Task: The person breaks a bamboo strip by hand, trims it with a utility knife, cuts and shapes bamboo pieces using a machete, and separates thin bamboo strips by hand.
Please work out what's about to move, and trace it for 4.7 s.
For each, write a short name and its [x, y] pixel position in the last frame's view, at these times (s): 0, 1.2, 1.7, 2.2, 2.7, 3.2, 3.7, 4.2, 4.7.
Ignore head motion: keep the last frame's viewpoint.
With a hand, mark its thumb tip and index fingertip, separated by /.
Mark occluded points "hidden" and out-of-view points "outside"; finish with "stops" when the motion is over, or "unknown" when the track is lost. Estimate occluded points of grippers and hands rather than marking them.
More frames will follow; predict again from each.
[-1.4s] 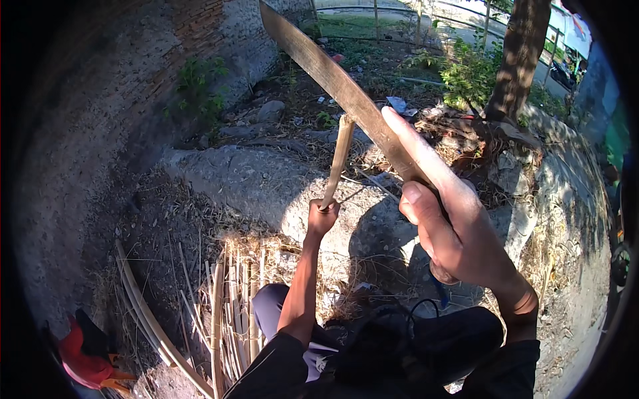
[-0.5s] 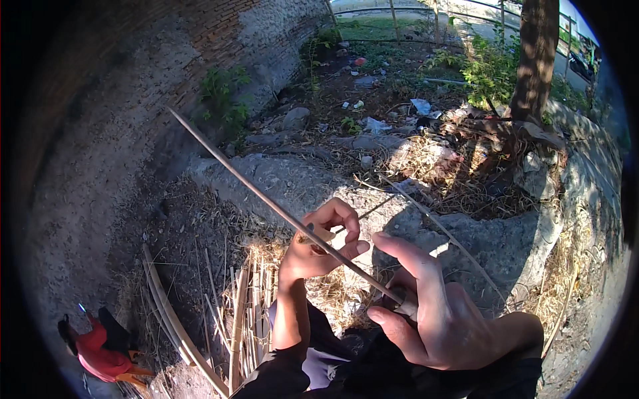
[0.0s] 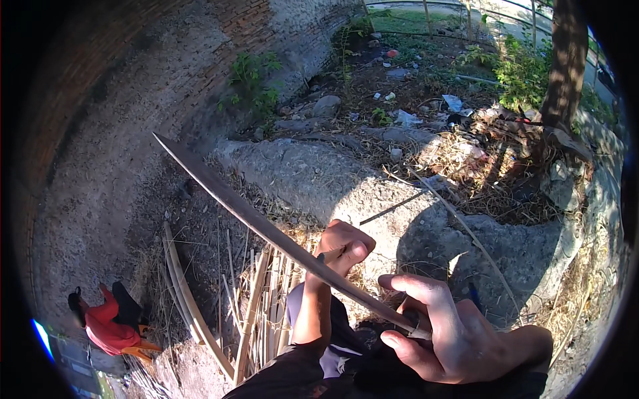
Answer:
machete: [285, 244] [382, 181] [393, 163] [474, 121] [394, 152] [388, 164] [399, 157] [382, 182] [378, 207]
thick bamboo piece: [327, 257] [318, 235] [340, 241] [324, 237] [323, 238] [321, 247] [319, 251] [317, 258] [330, 278]
left hand: [359, 252]/[344, 258] [352, 226]/[349, 227] [371, 229]/[365, 226] [377, 228]/[357, 217] [395, 236]/[359, 232] [393, 238]/[360, 239] [392, 235]/[363, 238] [392, 233]/[369, 237] [399, 242]/[383, 244]
right hand: [376, 343]/[394, 283] [439, 253]/[420, 256] [445, 264]/[418, 258] [483, 234]/[465, 208] [443, 261]/[441, 232] [438, 258]/[438, 223] [439, 254]/[440, 214] [430, 255]/[434, 212] [429, 250]/[431, 217]

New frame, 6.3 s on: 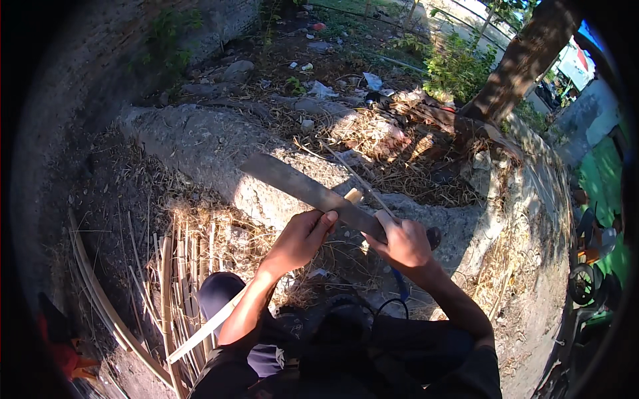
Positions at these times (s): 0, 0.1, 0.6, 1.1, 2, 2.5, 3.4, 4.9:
machete: [332, 203] [332, 203] [332, 203] [331, 200] [333, 201] [331, 201] [338, 200] [381, 250]
thick bamboo piece: [265, 276] [265, 276] [265, 275] [266, 274] [267, 273] [265, 275] [261, 280] [269, 221]
left hand: [336, 215]/[326, 237] [335, 214]/[325, 236] [337, 213]/[323, 237] [337, 212]/[323, 237] [335, 214]/[325, 236] [335, 214]/[325, 235] [339, 214]/[326, 234] [302, 234]/[306, 234]
right hand: [368, 238]/[381, 221] [369, 239]/[380, 219] [365, 240]/[378, 215] [362, 238]/[379, 215] [363, 238]/[378, 219] [363, 238]/[378, 219] [371, 238]/[381, 212] [399, 281]/[411, 269]

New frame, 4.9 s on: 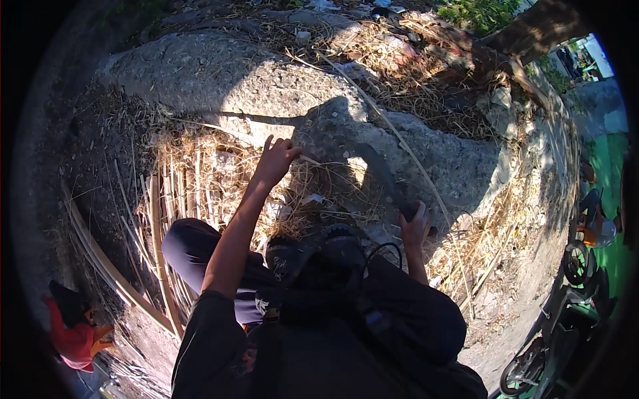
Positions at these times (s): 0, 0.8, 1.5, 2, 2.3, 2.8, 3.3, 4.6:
thick bamboo piece: [255, 143] [249, 145] [246, 154] stops
long flat bamboo strip: [414, 160] [414, 160] [414, 160] [414, 160] [414, 160] [419, 154] [401, 133] [389, 128]
left hand: [293, 156]/[298, 155] [299, 171]/[303, 169] [287, 183]/[277, 180] [290, 209]/[280, 208] [289, 197]/[280, 199] [164, 197]/[164, 194] [233, 351]/[230, 351] [239, 376]/[225, 370]
right hand: [402, 214]/[417, 203] [359, 225]/[360, 221] [369, 214]/[370, 208] [405, 203]/[411, 196] [433, 205]/[439, 197] [440, 197]/[443, 191] [427, 201]/[428, 192] [415, 190]/[420, 175]

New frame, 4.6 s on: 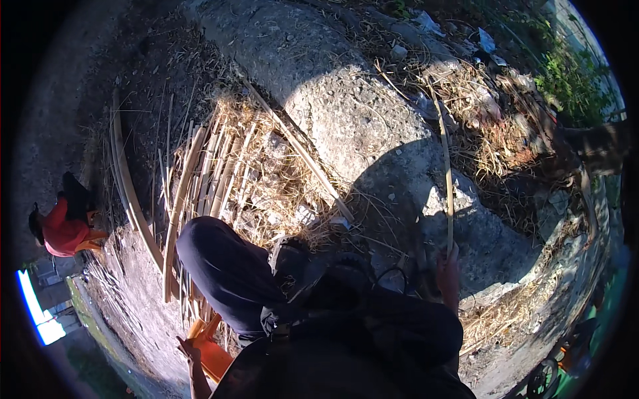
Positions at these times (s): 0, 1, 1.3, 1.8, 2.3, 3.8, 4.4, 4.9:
long flat bamboo strip: [449, 185] [456, 175] [455, 167] [459, 171] [463, 197] [440, 272] stops
orange plastic stool: [212, 351] [212, 360] [215, 361] [205, 346] [260, 316] [304, 323] stops
left hand: [202, 331]/[193, 320] [233, 303]/[226, 292] [229, 317]/[222, 308] [240, 321]/[235, 311] [218, 304]/[215, 294] [209, 241]/[211, 231] [137, 171]/[145, 162] [240, 234]/[241, 222]
right hand: [442, 256]/[453, 244] [442, 257]/[456, 243] [442, 259]/[456, 243] [442, 260]/[455, 245] [458, 263]/[465, 251] [355, 346]/[359, 345] [417, 334]/[425, 332] [444, 290]/[453, 285]

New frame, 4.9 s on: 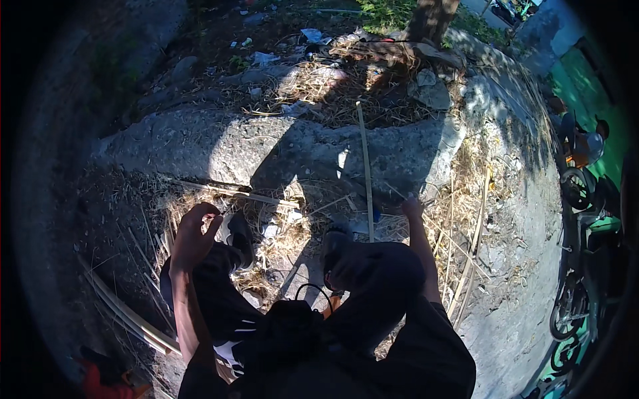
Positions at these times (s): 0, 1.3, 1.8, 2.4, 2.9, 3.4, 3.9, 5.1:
thin bamboo strip: [439, 229] [281, 123] [322, 68] [329, 87] [331, 106] [328, 111] [327, 86] [345, 59]
left hand: [219, 217]/[216, 212] [239, 240]/[246, 225] [241, 260]/[256, 248] [270, 254]/[286, 244] [288, 233]/[310, 232] [285, 244]/[308, 241] [291, 233]/[300, 217] [284, 223]/[288, 220]
right hand: [404, 200]/[409, 192] [276, 144]/[296, 89] [264, 133]/[261, 113] [316, 103]/[311, 84] [332, 109]/[328, 87] [302, 137]/[303, 105] [294, 147]/[295, 131] outside

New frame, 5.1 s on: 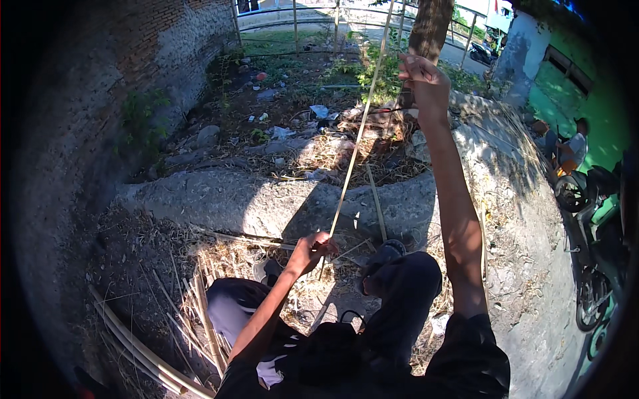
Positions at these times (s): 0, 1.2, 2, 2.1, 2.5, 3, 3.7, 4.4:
thin bamboo strip: [361, 130] [407, 130] [351, 167] [334, 181] [288, 239] [278, 233] [491, 202] [459, 201]
left hand: [328, 246]/[331, 244] [325, 240]/[334, 233] [264, 210]/[252, 198] [268, 207]/[255, 196] [323, 253]/[318, 231] [303, 242]/[313, 236] [302, 220]/[294, 204] [302, 219]/[293, 208]
right hand: [411, 57]/[404, 58] [438, 71]/[437, 68] [420, 154]/[417, 152] [416, 173]/[412, 171] [391, 231]/[387, 229] [399, 248]/[404, 244] [495, 208]/[480, 220] [462, 203]/[453, 216]

